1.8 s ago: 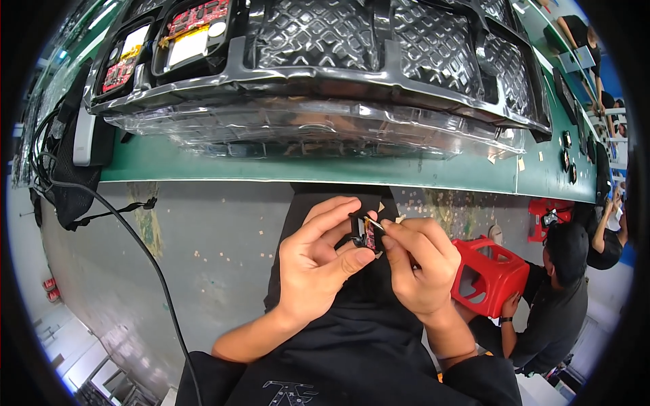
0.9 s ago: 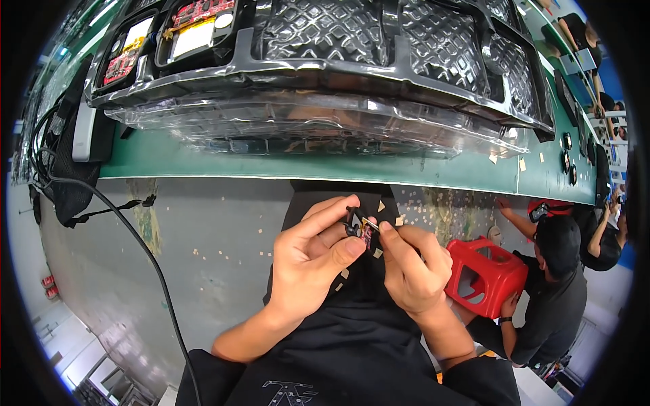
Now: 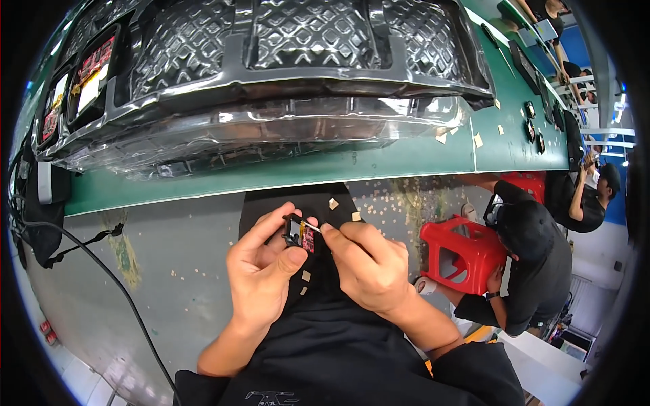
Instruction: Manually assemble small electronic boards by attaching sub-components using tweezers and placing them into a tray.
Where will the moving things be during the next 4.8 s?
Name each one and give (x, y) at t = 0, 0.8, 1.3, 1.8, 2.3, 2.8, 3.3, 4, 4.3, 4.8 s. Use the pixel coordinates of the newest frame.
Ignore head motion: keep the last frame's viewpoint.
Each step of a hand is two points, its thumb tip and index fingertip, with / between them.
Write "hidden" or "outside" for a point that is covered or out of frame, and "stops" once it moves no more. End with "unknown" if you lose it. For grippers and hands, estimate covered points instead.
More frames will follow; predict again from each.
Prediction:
metal tweezers: (315, 228) (322, 231) (334, 233) (326, 231) (361, 243) (426, 174) (468, 123) stops
black watch case with red circuit board: (302, 234) (306, 237) (306, 234) (308, 235) (288, 255) (120, 224) (160, 79) (209, 69) (219, 70) (220, 65)
black watch case with red circuit board: hidden hidden hidden hidden hidden (463, 79) (462, 90) (460, 86) (454, 91) (455, 90)
left hand: (298, 252)/(286, 203) (293, 254)/(291, 205) (292, 252)/(293, 202) (298, 254)/(296, 204) (289, 287)/(276, 220) (127, 278)/(59, 246) (187, 105)/(125, 61) (223, 142)/(198, 70) (223, 139)/(211, 75) (218, 129)/(197, 65)
right hand: (339, 243)/(330, 228) (333, 238)/(332, 229) (337, 239)/(336, 227) (336, 237)/(335, 228) (368, 237)/(374, 227) (446, 95)/(460, 89) (457, 107)/(467, 101) (455, 107)/(466, 102) stops

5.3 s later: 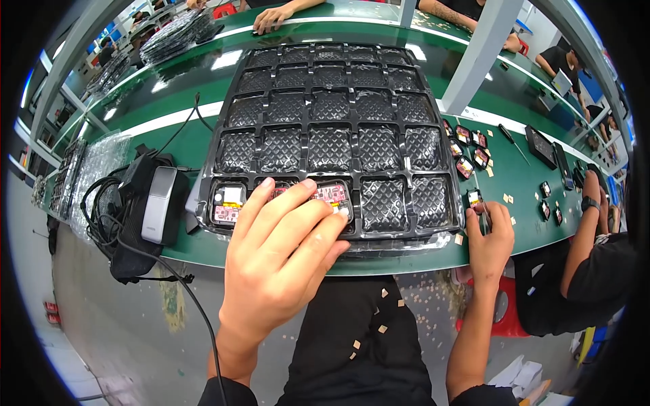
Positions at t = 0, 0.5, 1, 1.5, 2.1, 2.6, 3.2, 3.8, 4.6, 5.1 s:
metal tweezers: (483, 222) (448, 266) (392, 318) (370, 304) (372, 302) (370, 301) (370, 302) (389, 324) (402, 280) (404, 316)
black watch case with red circuit board: (474, 199) (485, 250) (360, 310) (363, 314) (361, 310) (362, 310) (361, 310) (365, 321) (400, 203) (410, 193)
black watch case with red circuit board: (464, 167) (464, 167) hidden hidden hidden hidden hidden hidden hidden (482, 160)
left hand: (337, 244)/(337, 219) (341, 359)/(330, 348) (363, 329)/(362, 289) (364, 329)/(358, 288) (360, 326)/(354, 289) (359, 324)/(355, 289) (359, 326)/(354, 290) (369, 327)/(357, 299) (386, 333)/(379, 309) (374, 327)/(370, 306)
right hand: (474, 213)/(482, 212) (466, 267)/(497, 253) (368, 334)/(388, 297) (373, 310)/(376, 298) (375, 309)/(376, 299) (378, 306)/(376, 296) (376, 308)/(377, 299) (371, 336)/(381, 310) (393, 250)/(396, 222) (477, 181)/(479, 165)

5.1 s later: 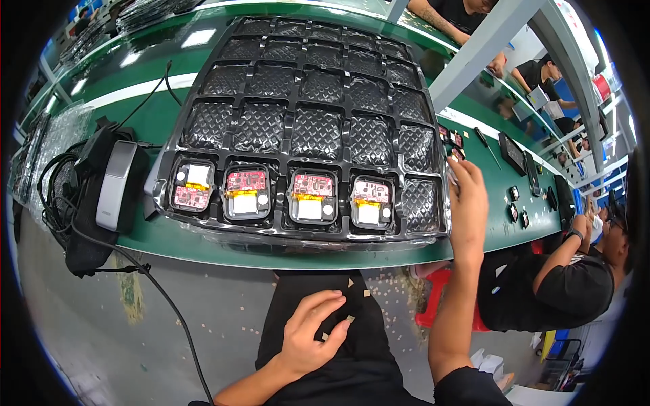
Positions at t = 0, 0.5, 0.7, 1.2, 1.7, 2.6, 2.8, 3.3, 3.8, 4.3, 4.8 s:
metal tweezers: (387, 314) (385, 341) (385, 351) (367, 296) (340, 299) (343, 301) (344, 300) (340, 297) stops
black watch case with red circuit board: (456, 157) (457, 247) (349, 317) (326, 308) (328, 309) (332, 308) (334, 308) (333, 304) stops
left hand: (345, 322)/(341, 301) (353, 327)/(351, 308) (345, 337)/(339, 288) (321, 325)/(320, 280) (327, 326)/(319, 285) (333, 327)/(321, 287) (334, 324)/(323, 286) (333, 320)/(323, 284) stops
right hand: (452, 177)/(455, 161) (435, 264)/(461, 245) (353, 336)/(370, 304) (338, 322)/(355, 283) (348, 305)/(347, 295) stops

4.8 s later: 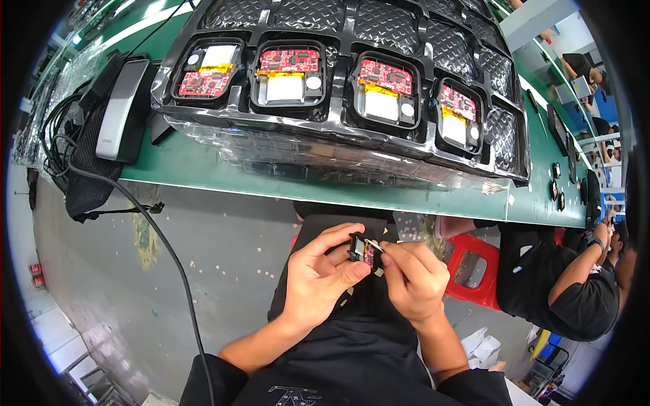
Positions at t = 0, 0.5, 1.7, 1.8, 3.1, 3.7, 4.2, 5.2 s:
metal tweezers: (376, 246) (406, 279) (506, 136) (506, 136) (405, 261) (389, 252) (389, 253) (384, 251)
black watch case with red circuit board: (364, 252) (386, 273) (507, 139) stops
black watch case with red circuit board: hidden hidden (517, 112) (517, 112) (373, 273) (370, 260) stops
left hand: (365, 271)/(359, 228) (384, 284)/(382, 256) (384, 280)/(376, 250) (384, 279)/(376, 250) (356, 279)/(379, 244) (367, 280)/(362, 230) stops
right hand: (385, 255)/(386, 245) (377, 289)/(397, 264) (511, 143)/(517, 119) (509, 143)/(516, 121) (394, 281)/(403, 253) (403, 260)/(406, 249) (402, 260)/(405, 250) (396, 261)/(396, 249)

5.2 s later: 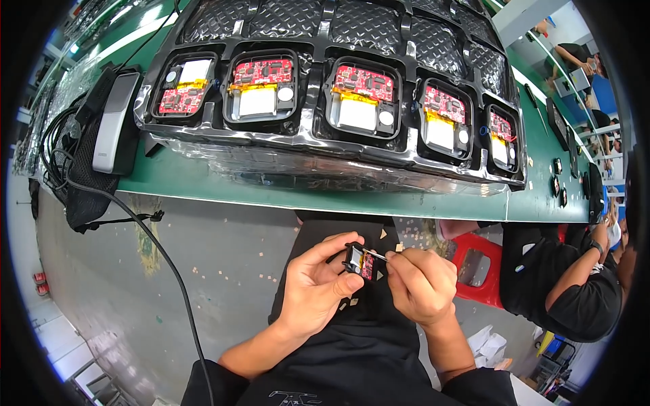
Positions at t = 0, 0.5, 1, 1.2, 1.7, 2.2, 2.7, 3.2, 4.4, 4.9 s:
metal tweezers: (379, 256) (384, 257) (379, 258) (391, 260) (447, 210) (515, 132) (503, 152) (496, 162) (372, 251) (374, 251)
black watch case with red circuit board: (362, 262) (361, 262) (366, 263) (366, 268) (468, 294) (490, 70) stops
black watch case with red circuit board: hidden hidden hidden hidden hidden hidden hidden (508, 132) (358, 261) (358, 259)
left hand: (357, 285)/(352, 237) (363, 286)/(358, 234) (366, 285)/(360, 236) (370, 292)/(360, 243) (389, 303)/(363, 277) (393, 282)/(390, 247) (387, 274)/(385, 244) (386, 272)/(384, 244) (358, 285)/(356, 232) (359, 281)/(356, 231)
right hand: (392, 265)/(391, 253) (396, 263)/(397, 254) (391, 265)/(392, 255) (394, 269)/(399, 255) (458, 294)/(474, 278) (511, 110)/(500, 88) (500, 117)/(486, 85) (490, 163)/(493, 147) (391, 261)/(388, 246) (388, 258)/(390, 249)

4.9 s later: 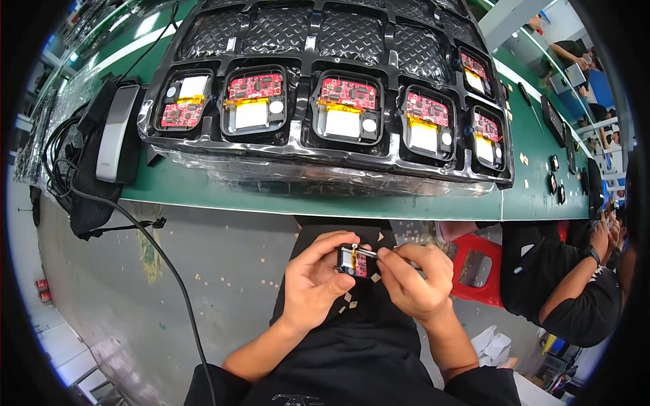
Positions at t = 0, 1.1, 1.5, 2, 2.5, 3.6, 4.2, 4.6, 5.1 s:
metal tweezers: (370, 254) (369, 253) (393, 282) (496, 238) (508, 78) (406, 317) (373, 254) stops
black watch case with red circuit board: (353, 262) (356, 260) (369, 285) (471, 117) (422, 49) stops
black watch case with red circuit board: hidden hidden hidden hidden hidden (367, 287) (347, 260) (351, 263) (350, 265)
left hand: (355, 283)/(352, 234) (357, 277)/(354, 233) (380, 297)/(366, 260) (391, 296)/(376, 256) (386, 282)/(372, 235) (333, 276)/(373, 248) (352, 284)/(345, 229) (361, 289)/(349, 236) (363, 288)/(348, 240)
right hand: (384, 260)/(385, 251) (384, 260)/(383, 253) (372, 302)/(388, 270) (489, 164)/(501, 128) (509, 87)/(481, 48) (375, 297)/(386, 270) (378, 266)/(384, 250) (382, 262)/(383, 254) (379, 265)/(380, 255)

